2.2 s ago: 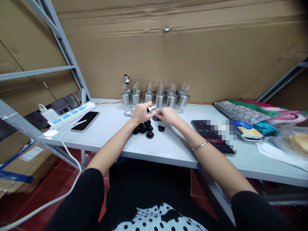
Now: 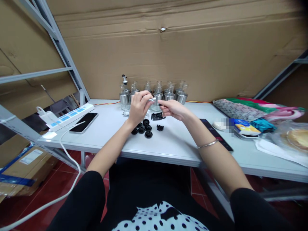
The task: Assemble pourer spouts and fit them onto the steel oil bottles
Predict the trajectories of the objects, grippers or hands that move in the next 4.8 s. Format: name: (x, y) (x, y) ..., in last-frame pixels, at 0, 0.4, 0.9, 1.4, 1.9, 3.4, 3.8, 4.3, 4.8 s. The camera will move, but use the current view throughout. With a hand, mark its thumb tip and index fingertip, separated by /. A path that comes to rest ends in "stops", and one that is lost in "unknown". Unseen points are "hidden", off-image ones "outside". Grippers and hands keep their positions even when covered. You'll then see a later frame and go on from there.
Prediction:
left hand: (153, 101)/(153, 98) (154, 102)/(154, 100) (155, 103)/(155, 100) (156, 103)/(155, 101) (155, 103)/(155, 101) (153, 103)/(154, 97) (160, 108)/(157, 97) (157, 105)/(156, 98) (160, 110)/(159, 99)
right hand: (155, 102)/(164, 107) (162, 117)/(161, 122) (160, 123)/(162, 127) (157, 125)/(161, 127) (156, 127)/(161, 127) (155, 97)/(159, 107) (156, 96)/(159, 107) (155, 101)/(157, 105) (156, 96)/(157, 106)

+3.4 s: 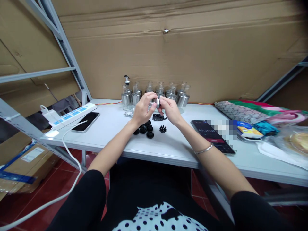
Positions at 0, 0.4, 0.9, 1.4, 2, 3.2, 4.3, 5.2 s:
silver pourer spout body: (156, 103) (156, 103) (155, 103) (155, 105) (155, 104) (148, 100) (145, 103) (149, 105)
black round spout stopper: hidden hidden hidden hidden (159, 105) (152, 102) (149, 104) (153, 105)
left hand: (156, 104)/(157, 98) (162, 109)/(160, 98) (159, 106)/(159, 99) (163, 111)/(161, 100) (155, 106)/(148, 111) (146, 94)/(140, 107) (142, 94)/(139, 107) (145, 102)/(144, 108)
right hand: (158, 98)/(161, 108) (158, 97)/(161, 108) (157, 101)/(159, 105) (159, 97)/(159, 107) (158, 96)/(162, 111) (153, 106)/(152, 107) (150, 107)/(148, 109) (152, 103)/(152, 102)

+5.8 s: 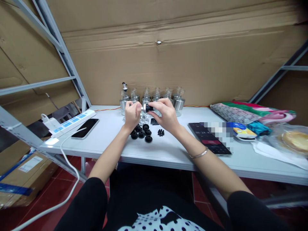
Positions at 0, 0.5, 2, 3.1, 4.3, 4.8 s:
silver pourer spout body: (144, 108) (145, 108) (136, 113) (136, 115) hidden hidden
black round spout stopper: (148, 108) (149, 108) (148, 111) (142, 129) hidden hidden
steel-sleeved glass oil bottle: (127, 100) (127, 100) (127, 100) (127, 100) (127, 100) (128, 84)
silver pourer spout with black lever: (125, 87) (125, 87) (125, 87) (125, 87) (125, 86) (125, 67)
left hand: (138, 105)/(140, 112) (140, 104)/(140, 113) (136, 112)/(137, 113) (134, 113)/(136, 114) (124, 83)/(122, 84) (122, 65)/(124, 68)
right hand: (148, 112)/(146, 105) (147, 111)/(148, 108) (151, 112)/(144, 109) (143, 130)/(139, 131) (149, 115)/(147, 117) (151, 109)/(150, 112)

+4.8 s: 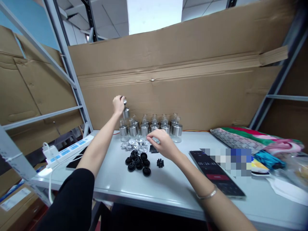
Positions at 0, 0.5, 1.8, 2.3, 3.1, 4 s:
steel-sleeved glass oil bottle: (126, 114) (159, 131) (168, 177) (162, 160) (157, 149) (153, 147)
silver pourer spout with black lever: (124, 101) (154, 114) (155, 145) (152, 125) (154, 122) (142, 119)
left hand: (123, 97)/(124, 100) (152, 103)/(155, 107) (161, 171)/(170, 152) (173, 135)/(170, 131) (164, 116)/(163, 117) (153, 128)/(151, 126)
right hand: (147, 138)/(146, 141) (148, 136)/(158, 120) (148, 179)/(141, 163) (149, 163)/(142, 162) (161, 139)/(147, 149) (152, 130)/(139, 142)

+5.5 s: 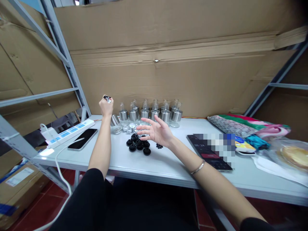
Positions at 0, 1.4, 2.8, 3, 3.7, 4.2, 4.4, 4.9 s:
steel-sleeved glass oil bottle: (115, 121) (121, 126) (121, 130) (121, 129) (124, 115) stops
silver pourer spout with black lever: (108, 99) hidden (114, 116) (115, 116) (117, 117) (113, 129) (120, 132) (123, 128)
right hand: (152, 113)/(141, 119) (122, 130)/(125, 121) (120, 123)/(120, 122) (119, 123)/(119, 122) (134, 120)/(132, 122) (147, 126)/(146, 124) (141, 127)/(145, 125) (137, 126)/(137, 121)

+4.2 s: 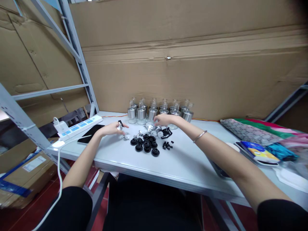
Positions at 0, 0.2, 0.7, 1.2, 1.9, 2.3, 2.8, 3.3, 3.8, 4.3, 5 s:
silver pourer spout with black lever: (120, 126) (127, 129) (130, 126) (133, 128) (134, 128) (134, 129) (129, 126) (127, 125) (130, 126) (131, 127) (153, 127)
left hand: (123, 134)/(126, 127) (129, 138)/(131, 132) (136, 131)/(137, 121) (140, 132)/(140, 123) (140, 129)/(139, 126) (139, 129)/(139, 128) (135, 125)/(134, 124) (134, 124)/(132, 124) (136, 127)/(135, 126) (137, 126)/(137, 126) (158, 132)/(155, 130)
right hand: (155, 125)/(154, 123) (148, 126)/(153, 124) (145, 124)/(144, 119) (156, 133)/(151, 126) (172, 135)/(170, 137) (175, 141)/(171, 145) (176, 142)/(170, 143) (172, 146)/(169, 147) (180, 148)/(175, 150) (175, 145)/(171, 146) (157, 131)/(153, 123)

